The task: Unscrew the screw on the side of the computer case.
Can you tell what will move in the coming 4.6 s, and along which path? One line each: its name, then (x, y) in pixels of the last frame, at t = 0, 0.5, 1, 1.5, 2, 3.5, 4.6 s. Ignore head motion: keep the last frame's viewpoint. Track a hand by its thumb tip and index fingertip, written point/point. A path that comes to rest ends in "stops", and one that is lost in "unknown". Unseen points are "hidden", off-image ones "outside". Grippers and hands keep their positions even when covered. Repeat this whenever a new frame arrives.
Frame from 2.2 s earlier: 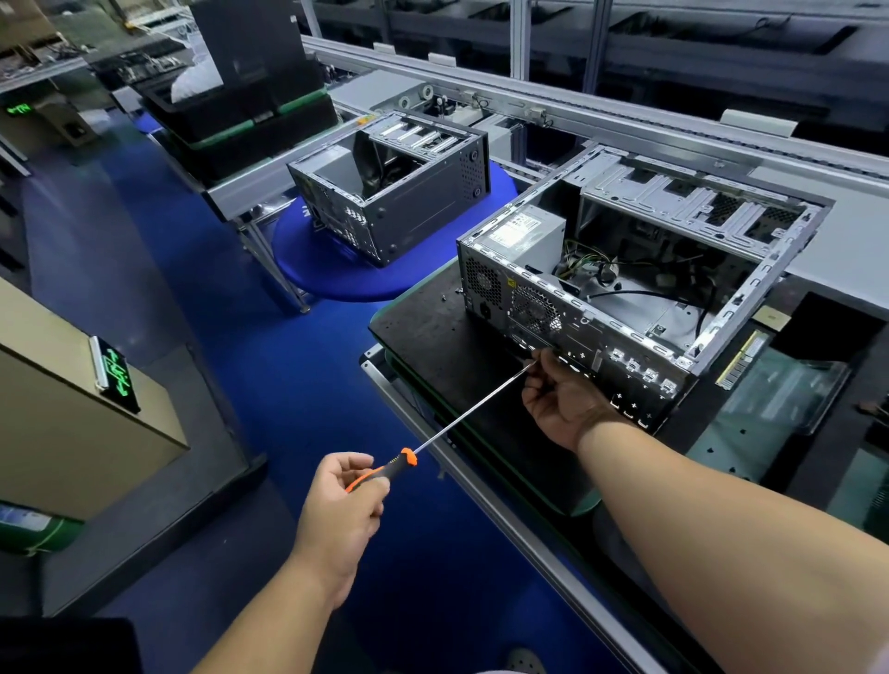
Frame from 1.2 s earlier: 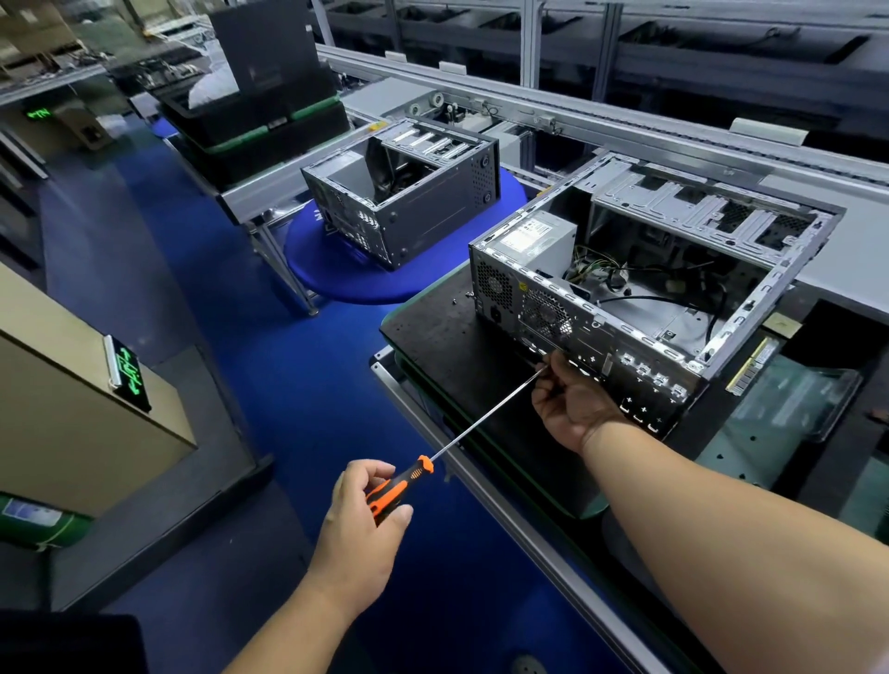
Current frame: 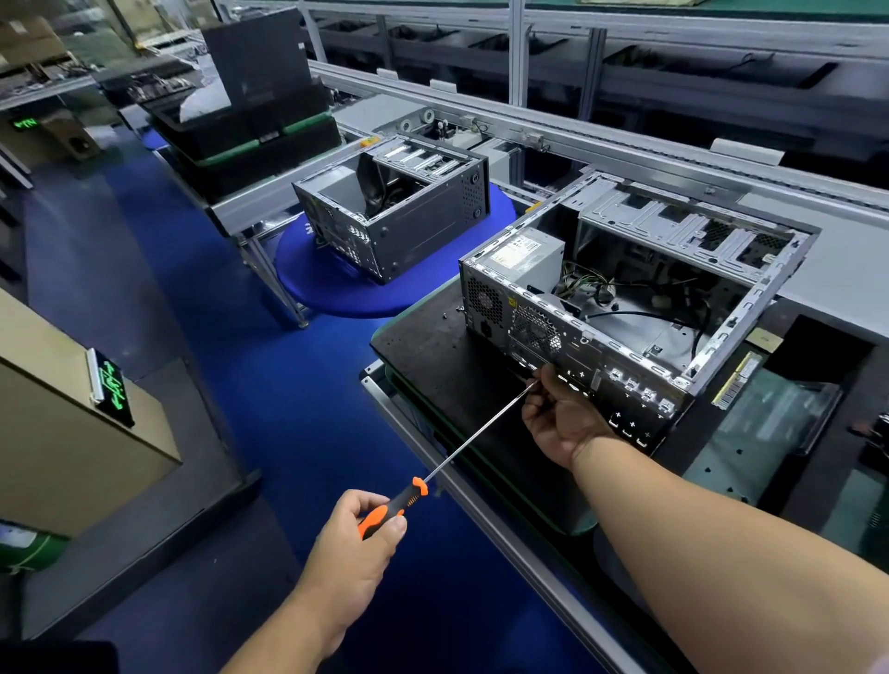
left hand: (397, 519)/(393, 514) (388, 499)/(410, 542) (389, 519)/(386, 513) (378, 496)/(400, 521) (385, 508)/(388, 502) (381, 496)/(376, 484) (364, 476)/(376, 482)
right hand: (541, 367)/(536, 377) (539, 368)/(538, 377) (539, 367)/(538, 377) (541, 369)/(539, 379) (540, 368)/(536, 383) (555, 306)/(577, 317) (555, 302)/(578, 317)

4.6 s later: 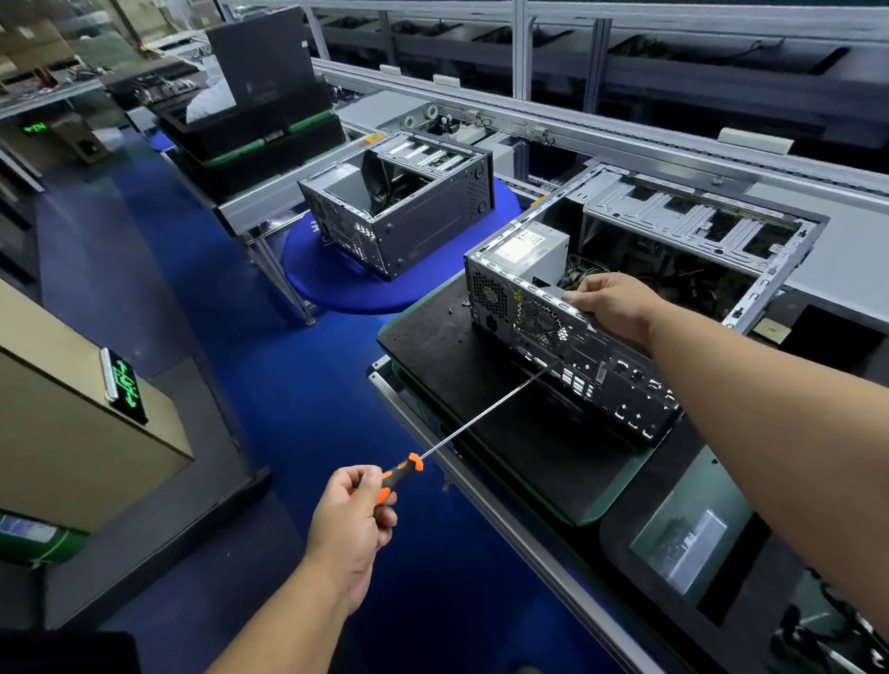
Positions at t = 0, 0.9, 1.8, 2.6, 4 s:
orange and black screwdriver: (447, 439) (448, 438) (448, 442) (447, 449) (452, 460)
black cooling fan: (556, 292) (556, 291) (563, 288) (818, 264) (676, 519)
left hand: (373, 468)/(384, 474) (359, 457)/(389, 476) (363, 469)/(388, 481) (387, 479)/(397, 501) (415, 483)/(428, 510)
right hand: (560, 295)/(583, 310) (563, 293)/(584, 309) (576, 284)/(586, 300) (878, 283)/(863, 301) (596, 262)/(599, 282)

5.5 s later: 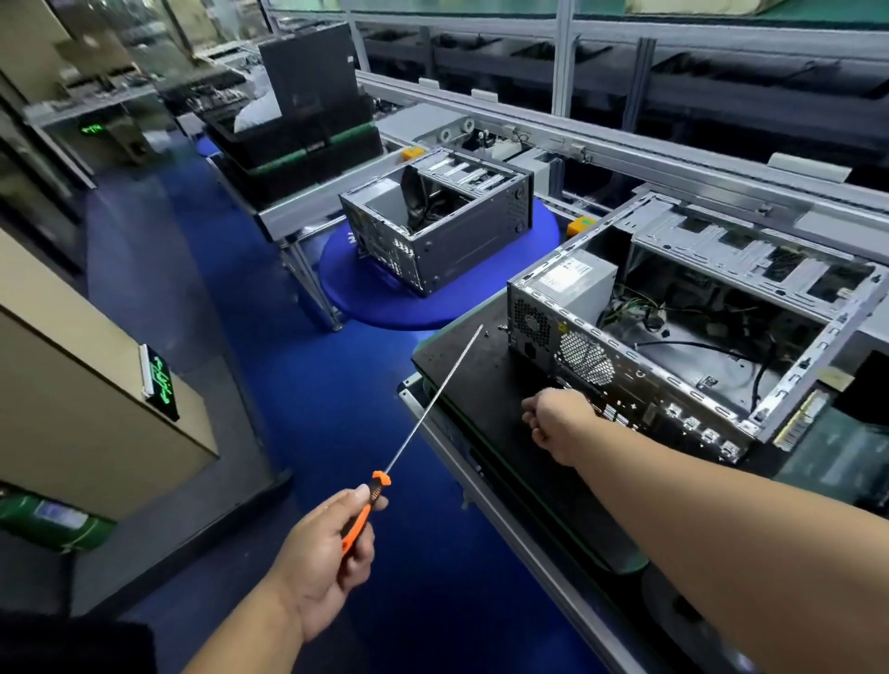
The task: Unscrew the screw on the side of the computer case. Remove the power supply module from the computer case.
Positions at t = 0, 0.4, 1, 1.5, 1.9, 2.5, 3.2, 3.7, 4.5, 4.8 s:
orange and black screwdriver: (400, 453) (390, 362) (413, 280) (448, 262) (465, 262) (479, 310) (519, 336) (572, 432) (587, 436) (587, 436)
left hand: (365, 492)/(386, 512) (371, 397)/(394, 413) (395, 308)/(410, 323) (445, 307)/(449, 305) (495, 282)/(497, 307) (500, 320)/(502, 342) (488, 315)/(504, 325) (500, 384)/(510, 390) (546, 267)/(559, 298) (564, 297)/(562, 308)
right hand: (540, 403)/(530, 401) (488, 363)/(482, 368) (466, 345)/(459, 351) (498, 312)/(486, 298) (614, 214)/(621, 209) (595, 261)/(620, 252) (560, 392)/(551, 347) (618, 506)/(620, 467) (584, 241)/(624, 227) (569, 264)/(597, 287)

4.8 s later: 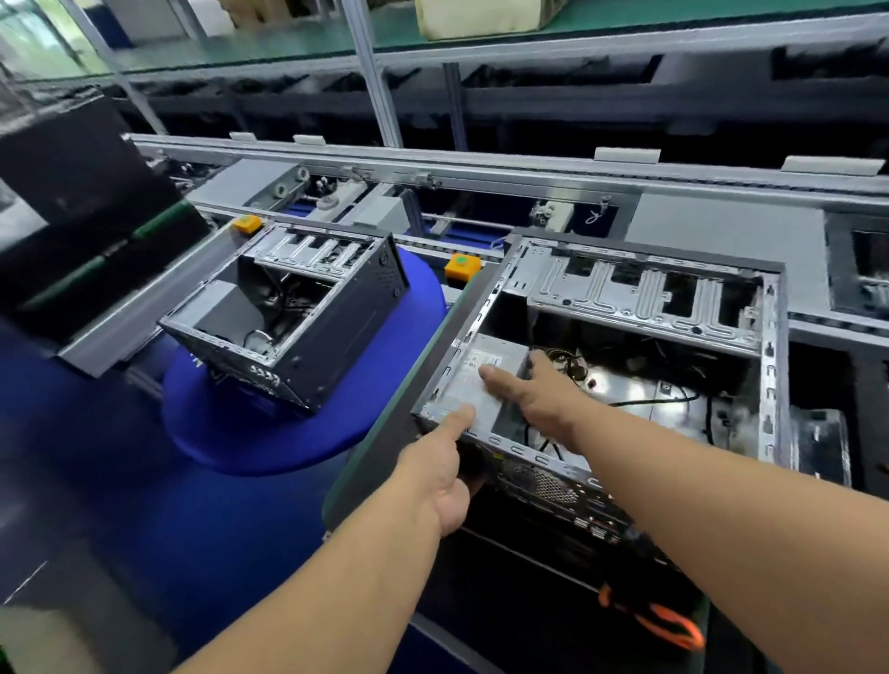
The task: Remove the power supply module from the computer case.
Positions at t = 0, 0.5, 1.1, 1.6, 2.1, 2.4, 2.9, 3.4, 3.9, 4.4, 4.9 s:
gray metal power supply: (482, 385) (489, 376) (491, 372) (494, 371) (491, 375) (488, 370) (486, 370) (528, 389) (550, 375) (562, 277) (550, 137)
left hand: (484, 407)/(485, 412) (483, 414)/(480, 416) (481, 416)/(486, 420) (483, 416)/(489, 417) (478, 420)/(479, 421) (477, 422)/(476, 424) (462, 384)/(482, 410) (436, 370)/(463, 410) (473, 359)/(458, 353) (505, 292)/(568, 330) (470, 197)/(497, 204)
right hand: (477, 368)/(511, 366) (497, 348)/(516, 348) (496, 342)/(519, 340) (506, 351)/(522, 328) (459, 402)/(488, 329) (470, 411)/(499, 346) (471, 410)/(493, 339) (548, 444)/(553, 332) (549, 403)/(550, 302) (572, 249)/(607, 163) outside

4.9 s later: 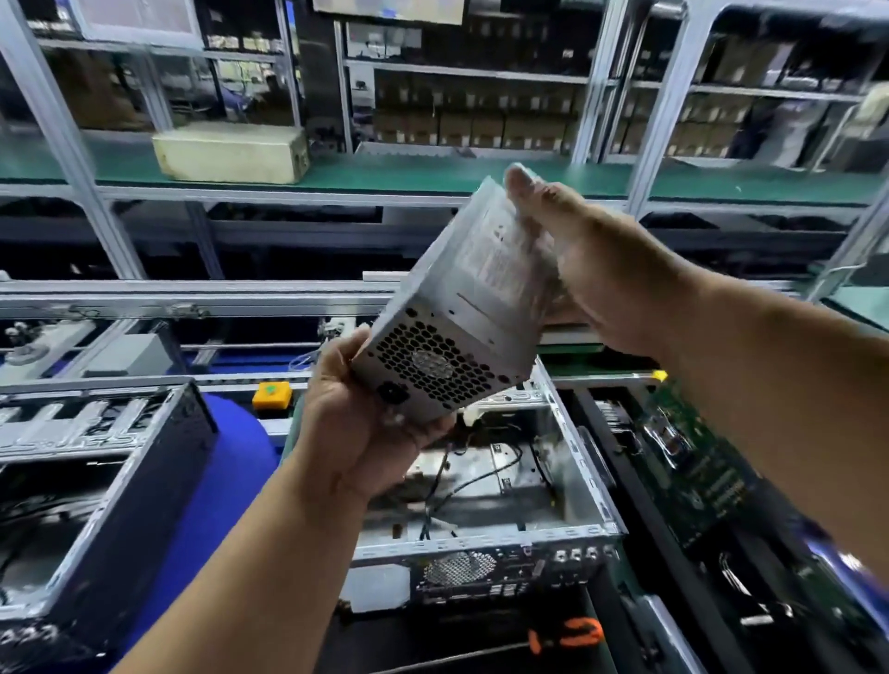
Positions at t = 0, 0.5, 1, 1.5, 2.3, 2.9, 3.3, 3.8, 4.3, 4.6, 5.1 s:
gray metal power supply: (465, 303) (537, 323) (677, 365) (644, 468) (635, 492) (631, 505) (624, 510) (635, 518) (606, 490) (597, 492) (618, 498)
left hand: (378, 340)/(413, 344) (456, 248)/(471, 274) (598, 332)/(586, 339) (605, 437)/(576, 412) (595, 439)/(578, 411) stops
right hand: (506, 173)/(485, 227) (602, 279)/(564, 308) (719, 358)/(678, 364) (659, 448)/(682, 442) (635, 480)/(673, 460) (617, 492)/(676, 469) (611, 509)/(665, 479) (620, 501)/(674, 475) (591, 486)/(642, 460) (583, 494)/(627, 466) (621, 529)/(643, 477)

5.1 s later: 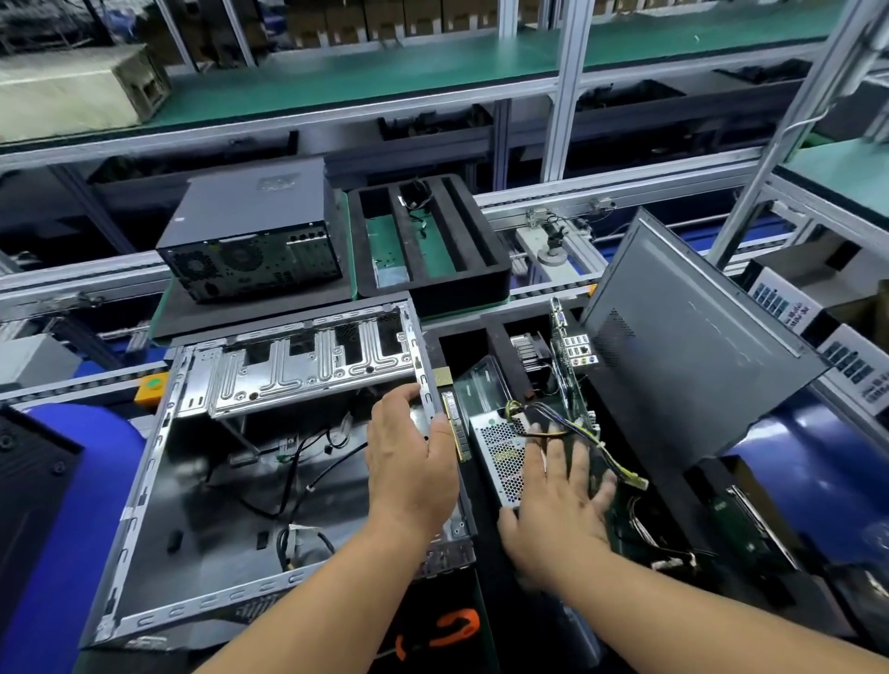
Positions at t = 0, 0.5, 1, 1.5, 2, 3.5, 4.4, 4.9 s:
green motherboard: (575, 378) (573, 403) (596, 409) (603, 406) (620, 413) (631, 407) stops
left hand: (439, 414)/(424, 386) (442, 414)/(425, 388) (438, 416)/(423, 391) (436, 414)/(419, 388) (437, 413)/(419, 389) (286, 412)/(288, 400) (110, 575)/(120, 546) outside
right hand: (504, 505)/(534, 436) (546, 348)/(576, 312) (598, 370)/(595, 347) (624, 384)/(603, 358) (627, 375)/(646, 339) (452, 406)/(441, 386) outside outside/(303, 666)

